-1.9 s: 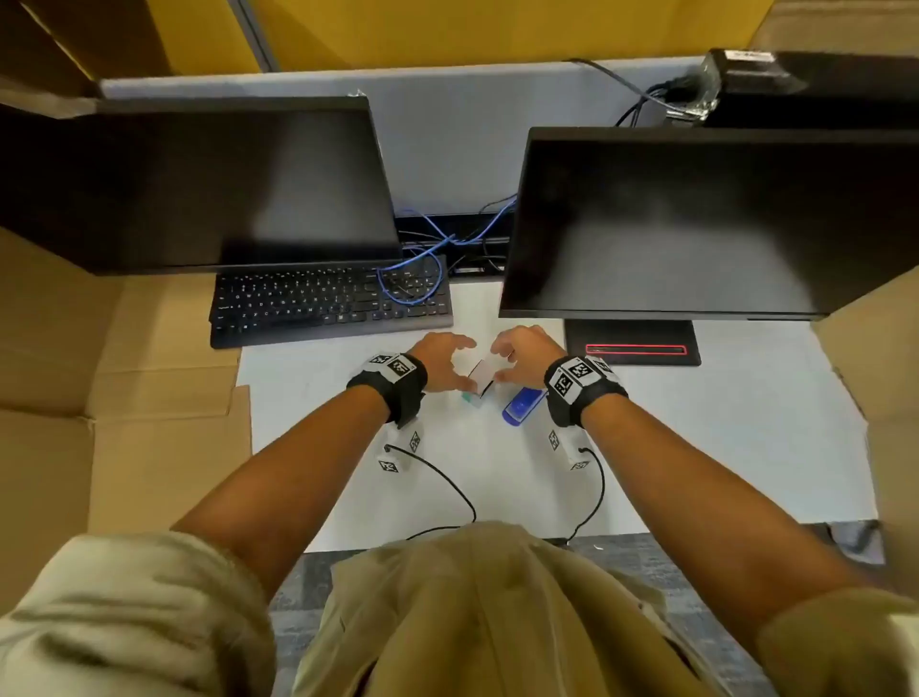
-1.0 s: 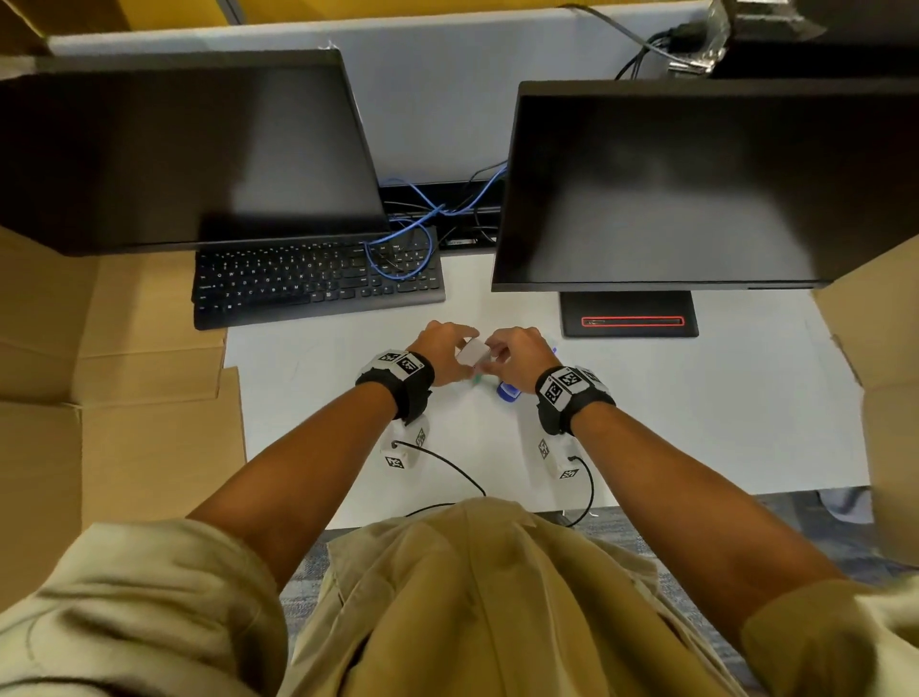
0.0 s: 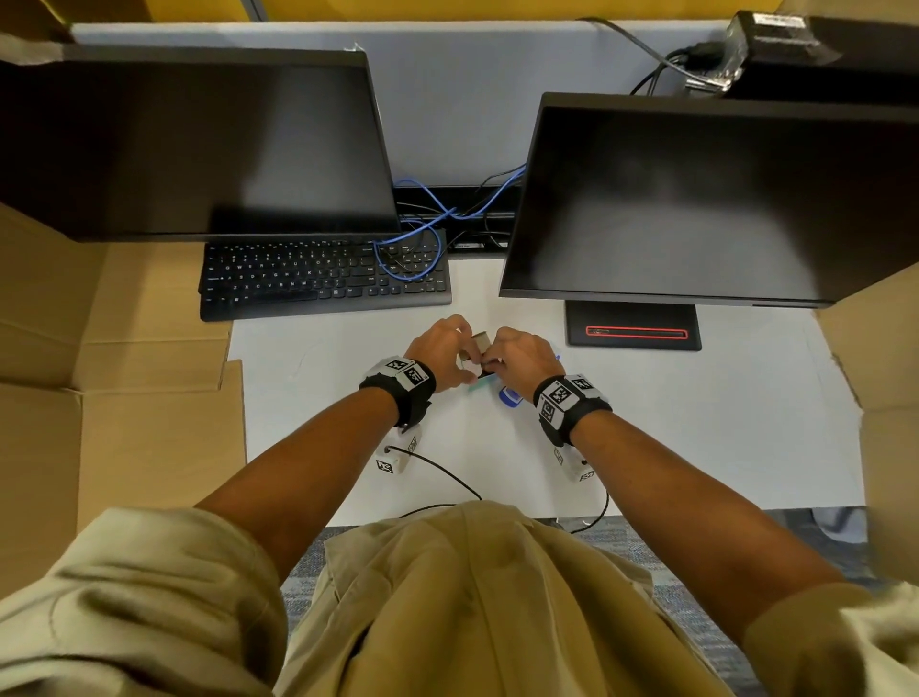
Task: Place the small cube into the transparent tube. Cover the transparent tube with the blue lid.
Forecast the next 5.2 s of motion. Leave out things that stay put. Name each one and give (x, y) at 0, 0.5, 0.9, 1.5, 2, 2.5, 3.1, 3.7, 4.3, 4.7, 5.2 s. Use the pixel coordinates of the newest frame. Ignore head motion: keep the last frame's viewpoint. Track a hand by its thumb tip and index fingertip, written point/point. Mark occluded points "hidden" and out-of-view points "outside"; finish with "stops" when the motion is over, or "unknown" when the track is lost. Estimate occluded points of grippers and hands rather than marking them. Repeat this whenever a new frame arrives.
small white staple box: (481, 359) (479, 357) (480, 359) (486, 366) (468, 368) (432, 388) (426, 381) (420, 375) stops
blue stapler: (514, 392) (514, 392) (514, 392) (514, 392) (514, 392) (514, 392) (514, 392) (513, 385) (520, 377) (531, 386) (536, 394)
strip of metal staples: hidden hidden (508, 355) (511, 355) (521, 353) (540, 361) (524, 360) (494, 408) (488, 414) (476, 424) (477, 423)
left hand: (473, 381)/(475, 364) (473, 378)/(476, 361) (479, 369)/(471, 342) (482, 371)/(477, 366) (456, 384)/(455, 378) (453, 361)/(430, 344) (513, 358)/(520, 353) (475, 408)/(489, 405) (471, 408)/(484, 406) (456, 415)/(469, 408) (458, 412)/(471, 407)
right hand: (485, 364)/(486, 359) (503, 366)/(503, 366) (520, 348)/(511, 340) (521, 351)/(517, 349) (520, 344)/(531, 356) (537, 375)/(540, 358) (540, 363)/(528, 355) (527, 386)/(515, 371) (543, 369)/(545, 355) (572, 384)/(572, 367) (589, 406)/(593, 398)

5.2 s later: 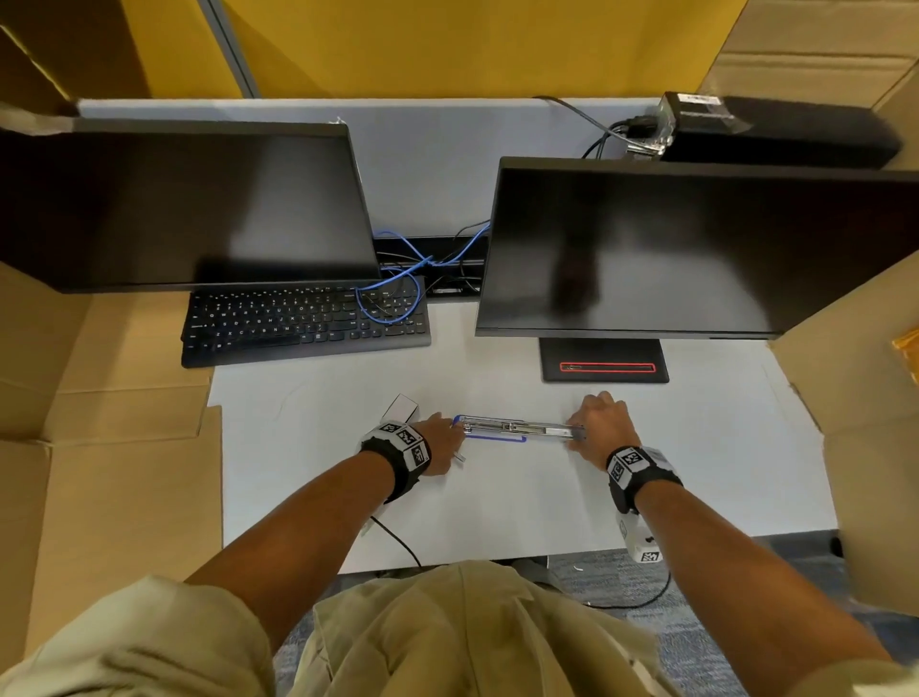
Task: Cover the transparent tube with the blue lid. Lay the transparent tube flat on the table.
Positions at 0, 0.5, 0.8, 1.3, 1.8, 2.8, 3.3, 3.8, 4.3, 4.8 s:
blue stapler: (514, 428) (512, 431) (514, 432) (546, 432) (546, 432) (536, 432) (518, 434) (513, 429) (480, 432) (476, 434)
strip of metal staples: (458, 460) (468, 447) (474, 439) (484, 426) (480, 428) (488, 425) hidden hidden hidden hidden
left hand: (438, 450)/(452, 444) (438, 437)/(454, 436) (458, 421)/(467, 426) (463, 441)/(476, 429) (463, 432)/(471, 426) (463, 433)/(470, 434) (459, 446)/(460, 433) (461, 439)/(456, 438) (462, 445)/(457, 441) (469, 455)/(460, 439)
right hand: (566, 440)/(570, 432) (549, 446)/(564, 416) (513, 439)/(519, 430) (489, 432)/(484, 425) (490, 428)/(487, 427) (494, 450)/(490, 438) (593, 438)/(583, 424) (565, 425)/(561, 402) (491, 436)/(477, 420) (489, 452)/(466, 433)

